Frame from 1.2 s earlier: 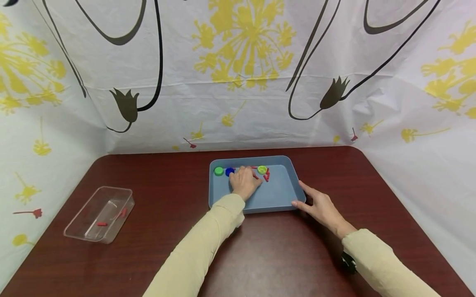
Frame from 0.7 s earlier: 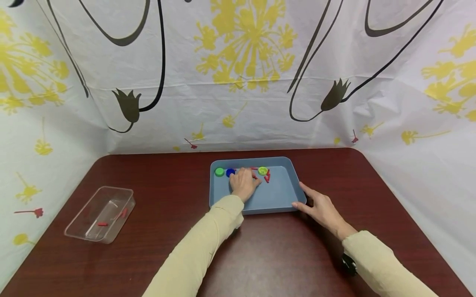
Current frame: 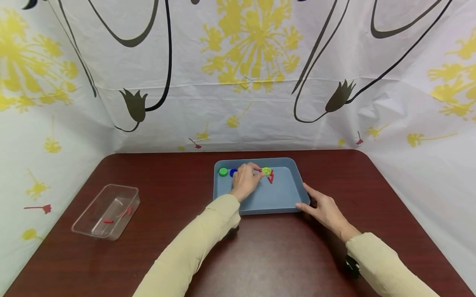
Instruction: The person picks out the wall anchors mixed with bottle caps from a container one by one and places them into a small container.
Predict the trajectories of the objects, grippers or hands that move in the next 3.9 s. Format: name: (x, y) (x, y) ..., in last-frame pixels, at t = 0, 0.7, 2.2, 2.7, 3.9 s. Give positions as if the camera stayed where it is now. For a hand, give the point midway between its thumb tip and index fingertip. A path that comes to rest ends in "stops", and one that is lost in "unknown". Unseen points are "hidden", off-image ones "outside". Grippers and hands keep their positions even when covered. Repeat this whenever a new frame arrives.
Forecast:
red wall anchor: (260, 171) (206, 158) hidden (113, 216) (113, 216)
left hand: (266, 171) (212, 159) (148, 184) (256, 168) (276, 181)

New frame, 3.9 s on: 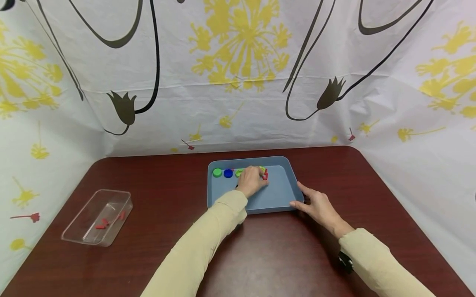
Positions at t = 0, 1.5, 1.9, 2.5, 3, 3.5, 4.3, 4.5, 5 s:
red wall anchor: (264, 177) (260, 175) (253, 168) (215, 164) (169, 168) (113, 186) (111, 210) stops
left hand: (270, 179) (266, 177) (261, 170) (229, 163) (183, 165) (128, 180) (116, 209) (117, 201) (194, 172)

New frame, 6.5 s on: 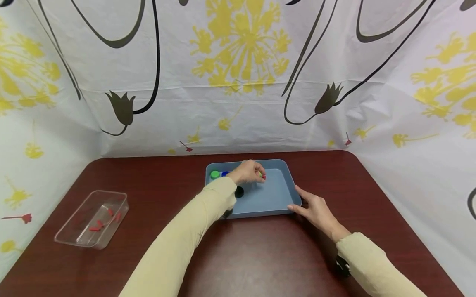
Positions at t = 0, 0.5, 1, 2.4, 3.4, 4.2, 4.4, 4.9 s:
red wall anchor: (264, 179) (264, 179) (263, 180) (257, 165) (174, 175) (98, 212) (109, 217) (109, 217)
left hand: (269, 178) (270, 178) (269, 180) (261, 167) (180, 177) (103, 211) (103, 213) (142, 188)

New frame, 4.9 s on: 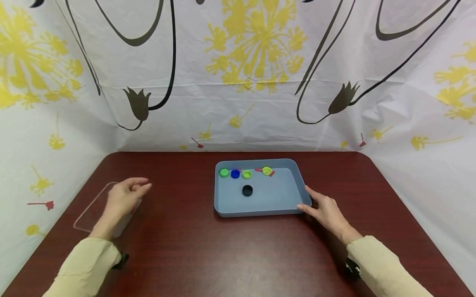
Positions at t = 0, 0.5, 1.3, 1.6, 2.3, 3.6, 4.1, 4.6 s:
left hand: (155, 182) (236, 166) (275, 170) (277, 172) (279, 174) stops

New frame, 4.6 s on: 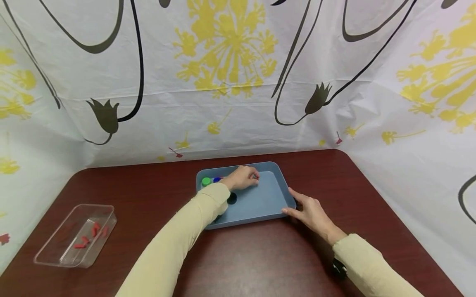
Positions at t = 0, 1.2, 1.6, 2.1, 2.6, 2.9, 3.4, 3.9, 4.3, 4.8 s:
red wall anchor: (257, 178) (225, 174) (180, 182) (129, 193) (85, 209) (80, 217) (83, 230) (87, 243) (90, 254) (90, 254)
left hand: (263, 180) (232, 174) (188, 183) (136, 193) (92, 208) (86, 218) (89, 216) (170, 182) (229, 167) (239, 170)

